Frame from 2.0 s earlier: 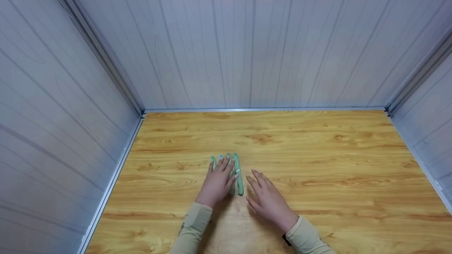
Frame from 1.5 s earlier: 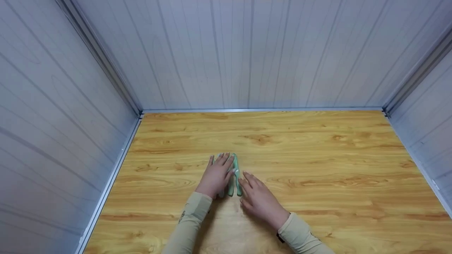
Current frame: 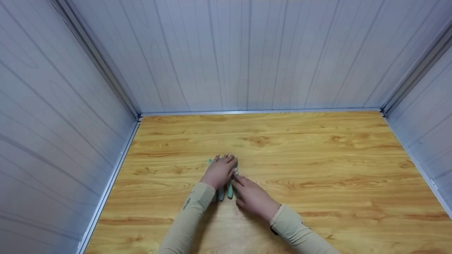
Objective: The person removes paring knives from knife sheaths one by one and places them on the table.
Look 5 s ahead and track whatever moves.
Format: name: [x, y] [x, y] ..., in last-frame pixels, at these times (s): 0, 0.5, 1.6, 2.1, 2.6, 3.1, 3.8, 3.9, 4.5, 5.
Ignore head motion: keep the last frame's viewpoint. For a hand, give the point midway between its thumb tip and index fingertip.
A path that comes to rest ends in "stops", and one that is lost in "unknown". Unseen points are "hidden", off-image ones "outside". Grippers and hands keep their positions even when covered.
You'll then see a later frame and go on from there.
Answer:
green-handled paring knife with white blade: [237, 176] [237, 176] [236, 175] [236, 175] [239, 174] [242, 174] [245, 175] [245, 176] [249, 181] [252, 185]
green knife sheath: [236, 168] [236, 168] [236, 169] [236, 168] [237, 167] [237, 162] [243, 171] [243, 171] [247, 177] [248, 180]
left hand: [235, 162] [236, 163] [235, 163] [234, 163] [234, 163] [239, 165] [240, 165] [242, 167] [244, 172] [245, 178]
right hand: [232, 188] [233, 189] [232, 186] [234, 187] [238, 184] [239, 181] [244, 183] [245, 184] [251, 190] [255, 193]

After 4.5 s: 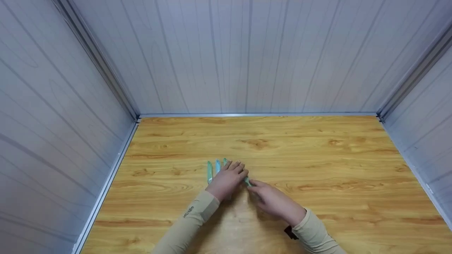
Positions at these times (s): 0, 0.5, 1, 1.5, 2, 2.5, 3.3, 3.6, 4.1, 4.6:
green-handled paring knife with white blade: [248, 183] [251, 187] [252, 189] [254, 188] [257, 188] [257, 189] [262, 191] stops
green knife sheath: [246, 179] [247, 182] [249, 184] [251, 187] [252, 187] [253, 190] [257, 192] stops
left hand: [242, 174] [243, 180] [244, 183] [246, 185] [250, 188] [253, 190] [259, 191] stops
right hand: [249, 192] [253, 195] [257, 196] [261, 197] [259, 198] [260, 196] [265, 190] stops

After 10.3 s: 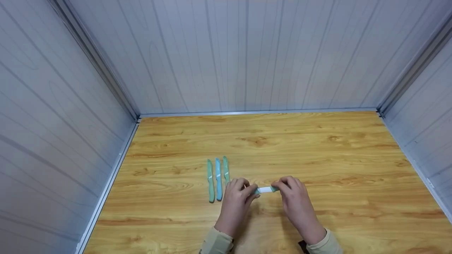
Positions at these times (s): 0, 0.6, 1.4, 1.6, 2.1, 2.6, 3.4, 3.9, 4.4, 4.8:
green knife sheath: [256, 191] [256, 191] [256, 192] [256, 192] [254, 192] [250, 192] [252, 193] [249, 193] stops
left hand: [257, 190] [257, 190] [258, 190] [257, 191] [254, 190] [251, 191] stops

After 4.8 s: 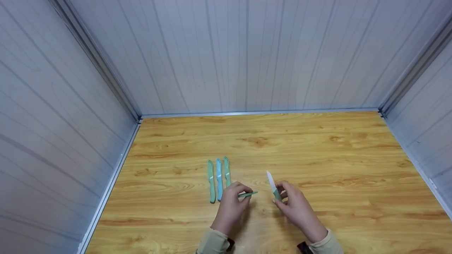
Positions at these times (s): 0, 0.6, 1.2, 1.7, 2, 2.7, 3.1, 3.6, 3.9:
green-handled paring knife with white blade: [275, 190] [272, 193] [269, 194] [267, 194] [266, 193] [262, 184] [258, 181] [254, 177] [252, 176]
green knife sheath: [247, 195] [247, 192] [246, 188] [244, 188] [241, 186] [238, 179] [239, 176] stops
left hand: [251, 193] [249, 189] [246, 186] [240, 183] [237, 181] [235, 173] stops
right hand: [271, 193] [267, 194] [264, 194] [264, 194] [263, 194] [259, 185] [255, 180] [250, 176] [249, 175]

